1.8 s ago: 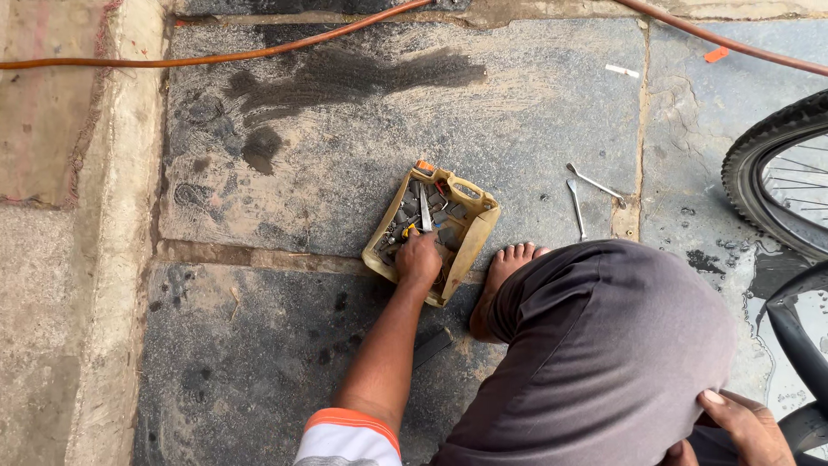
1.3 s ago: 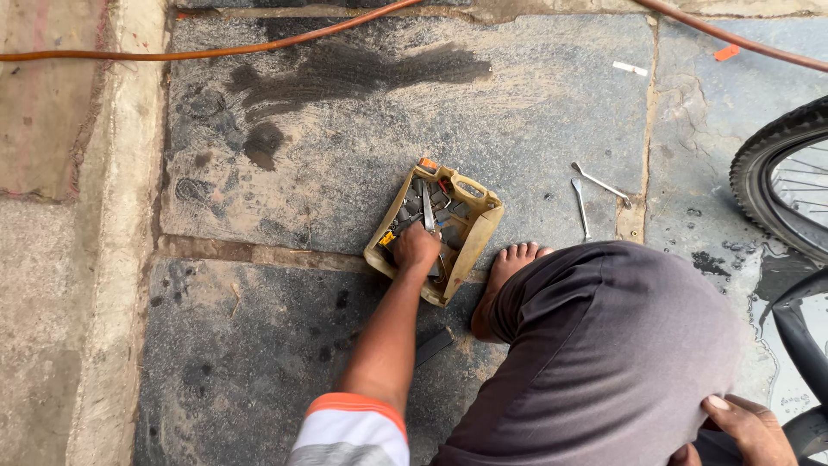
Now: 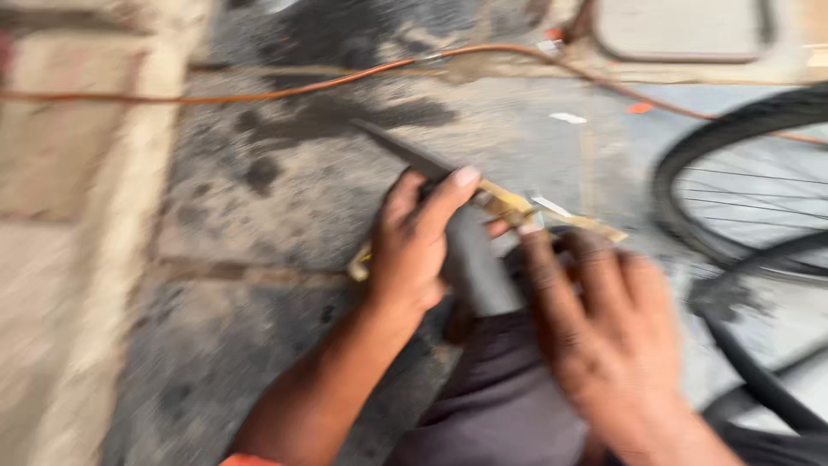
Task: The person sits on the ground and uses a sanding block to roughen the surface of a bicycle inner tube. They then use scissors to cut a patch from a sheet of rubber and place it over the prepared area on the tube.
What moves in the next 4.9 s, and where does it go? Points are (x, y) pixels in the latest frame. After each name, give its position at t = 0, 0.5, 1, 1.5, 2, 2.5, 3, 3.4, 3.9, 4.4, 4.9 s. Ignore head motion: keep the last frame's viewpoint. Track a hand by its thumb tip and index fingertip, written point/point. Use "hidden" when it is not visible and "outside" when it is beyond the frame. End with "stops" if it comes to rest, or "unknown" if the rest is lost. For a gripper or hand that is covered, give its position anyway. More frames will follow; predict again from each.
large brass-handled scissors: (481, 192) (618, 291) (710, 386) (672, 385) (661, 367) (734, 370) outside outside outside outside outside
dark grey rubber sheet: (476, 259) (457, 299) (434, 285) (422, 278) stops
small grey rubber scrap: hidden hidden hidden hidden hidden (622, 332) outside outside outside outside outside
left hand: (459, 176)/(462, 171) (592, 264)/(588, 257) (453, 238)/(447, 235) (424, 223)/(420, 200) (428, 209)/(438, 211) (594, 313)/(655, 315) outside outside outside outside outside
right hand: (547, 295)/(533, 221) (673, 379)/(721, 314) (691, 441)/(727, 393) (658, 409)/(673, 378) (649, 407)/(667, 374) (673, 411)/(674, 367) outside outside outside outside outside

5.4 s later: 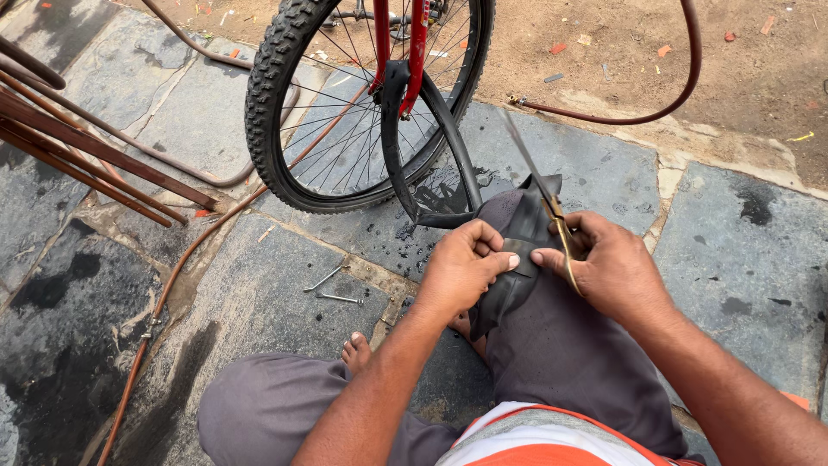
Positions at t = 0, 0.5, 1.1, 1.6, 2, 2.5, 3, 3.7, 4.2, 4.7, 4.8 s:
large brass-handled scissors: (555, 211) hidden hidden hidden hidden hidden hidden (463, 260) (404, 265) (400, 293) (401, 294)
dark grey rubber sheet: (323, 411) (323, 411) (323, 411) hidden hidden hidden hidden outside (186, 395) (410, 316) (411, 321)
small grey rubber scrap: (523, 256) (150, 398) hidden hidden hidden hidden hidden hidden hidden hidden hidden
yellow and red glue tube: outside outside outside outside outside (227, 458) (263, 451) outside hidden hidden hidden
left hand: (515, 262)/(499, 256) (153, 397)/(146, 385) outside/(243, 464) (291, 431)/(292, 439) (263, 461)/outside (265, 434)/(259, 439) (282, 447)/(280, 450) outside outside (350, 382)/(352, 354) (366, 386)/(357, 352)
right hand: (536, 259)/(562, 232) (451, 313)/(447, 301) (431, 339)/(424, 324) (422, 333)/(416, 318) (402, 332)/(397, 316) (400, 332)/(395, 315) (477, 306)/(473, 285) (477, 313)/(475, 290) (429, 325)/(423, 297) (389, 346)/(389, 311) (392, 352)/(391, 318)

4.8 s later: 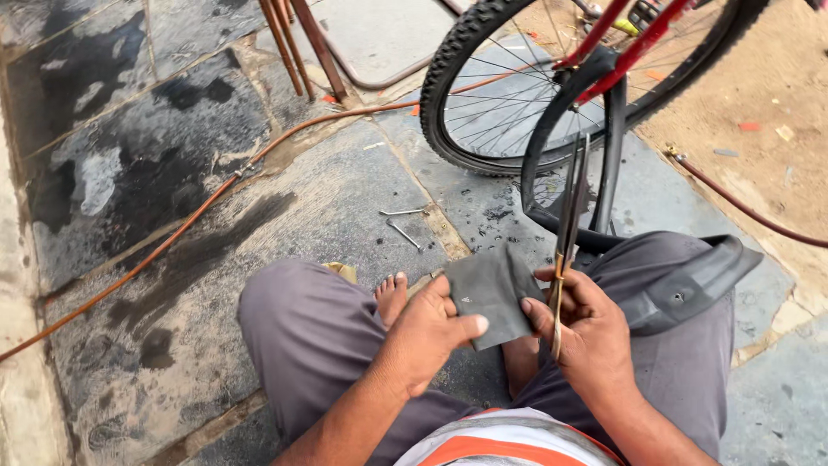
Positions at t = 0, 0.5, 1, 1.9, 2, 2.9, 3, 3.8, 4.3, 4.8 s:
large brass-handled scissors: (560, 263) (562, 262) (563, 264) (536, 278) (531, 278) (511, 346) (510, 345) (514, 336) stops
dark grey rubber sheet: (495, 295) (486, 288) (489, 289) (469, 299) (466, 300) (408, 231) (416, 226) (451, 254) (449, 256) (463, 263)
left hand: (483, 322)/(484, 289) (469, 302)/(471, 301) (469, 323)/(475, 300) (482, 314)/(461, 299) (471, 324)/(460, 329) (428, 238)/(421, 227) (436, 232)/(429, 222) (472, 266)/(467, 253) (465, 259)/(464, 256) (467, 262)/(473, 256)
right hand: (523, 307)/(534, 278) (526, 303)/(533, 279) (530, 303)/(535, 279) (514, 317)/(519, 292) (511, 315)/(516, 290) (515, 410)/(501, 359) (512, 406)/(499, 359) (501, 380)/(501, 357) stops

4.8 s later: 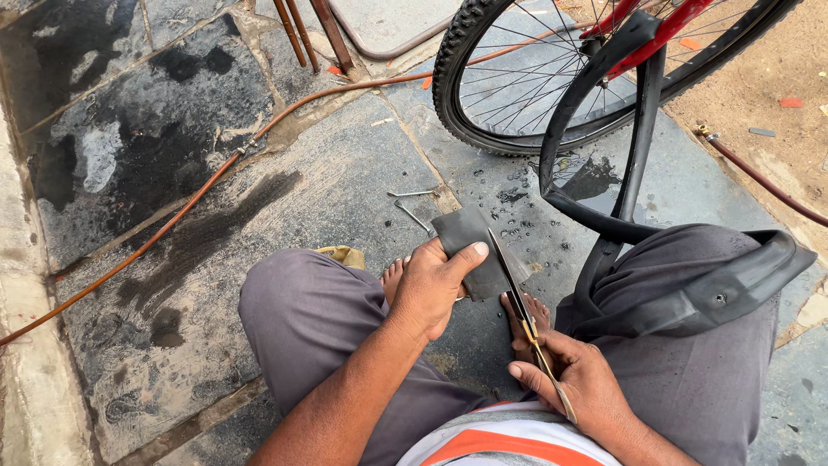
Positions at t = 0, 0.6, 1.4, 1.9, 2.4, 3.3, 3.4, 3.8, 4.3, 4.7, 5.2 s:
dark grey rubber sheet: (476, 251) (488, 250) (492, 256) (492, 255) (500, 244) (505, 250) (503, 253) (498, 249) (519, 267) (513, 263) (520, 279)
left hand: (480, 250)/(487, 243) (470, 251)/(484, 240) (488, 255)/(494, 236) (488, 255)/(494, 236) (504, 269)/(509, 260) (480, 249)/(487, 253) (479, 249)/(483, 252) (476, 245)/(480, 252) (494, 263)/(494, 273) (492, 263)/(492, 271) (505, 275)/(501, 283)
right hand: (510, 371)/(516, 347) (510, 370)/(525, 335) (511, 373)/(513, 351) (511, 371)/(514, 352) (517, 360)/(520, 345) (509, 371)/(511, 359) (509, 373)/(513, 360) (504, 378)/(514, 368) (505, 371)/(513, 358) (506, 373)/(516, 364) (507, 366)/(514, 353)

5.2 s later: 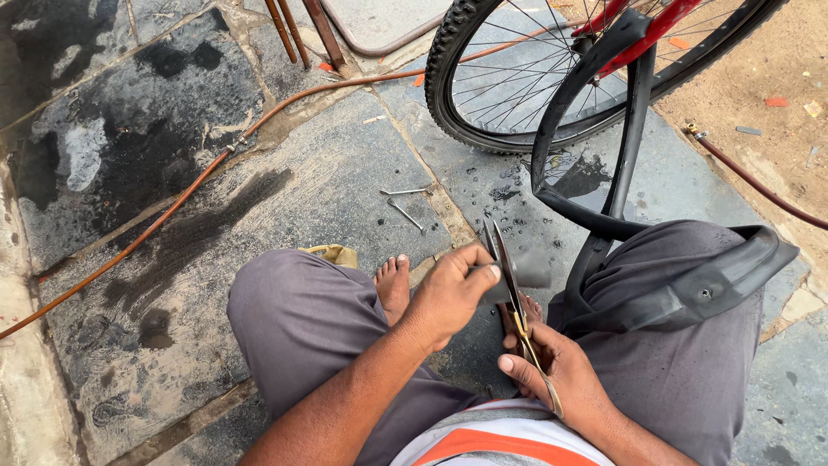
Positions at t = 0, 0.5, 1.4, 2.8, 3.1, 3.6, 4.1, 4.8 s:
large brass-handled scissors: (519, 321) (537, 319) (511, 313) (509, 316) (507, 314) (542, 302) (566, 293) (549, 284)
dark grey rubber sheet: (512, 274) (429, 220) hidden hidden hidden hidden hidden hidden
dark rectangular rubber patch: hidden hidden (289, 187) (692, 283) (693, 284) (553, 203) (500, 215) (497, 232)
left hand: (497, 271)/(494, 279) (415, 230)/(414, 235) (286, 187)/(273, 186) (694, 283)/(667, 278) (692, 282)/(664, 278) (556, 210)/(562, 178) (515, 216)/(518, 208) (513, 213)/(519, 211)
right hand: (500, 362)/(507, 349) (515, 355)/(516, 341) (498, 354)/(510, 346) (512, 368)/(515, 337) (512, 365)/(515, 335) (524, 337)/(535, 325) (539, 333)/(578, 295) (516, 324)/(551, 289)

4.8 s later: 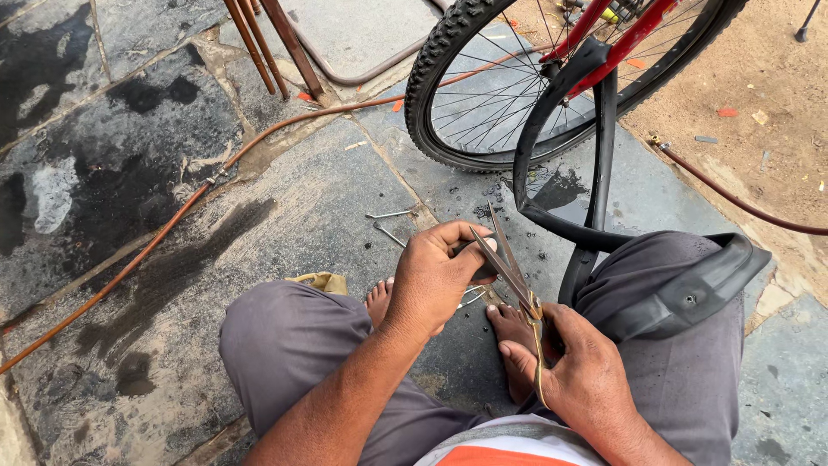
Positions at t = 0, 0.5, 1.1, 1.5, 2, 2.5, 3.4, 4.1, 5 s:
large brass-handled scissors: (530, 307) (531, 311) (532, 312) (560, 296) (536, 308) (530, 306) (530, 310) (543, 306) (530, 305)
left hand: (490, 240)/(496, 238) (487, 246)/(492, 248) (487, 251)/(489, 252) (493, 253)/(485, 249) (485, 241)/(487, 229) (483, 234)/(489, 233) (485, 243)/(491, 237) (489, 242)/(479, 232) (490, 238)/(495, 235)
right hand: (501, 350)/(532, 311) (510, 347)/(532, 315) (516, 340)/(534, 323) (520, 328)/(548, 312) (509, 348)/(539, 311) (503, 347)/(534, 307) (512, 337)/(527, 316) (512, 344)/(542, 317) (502, 346)/(531, 309)

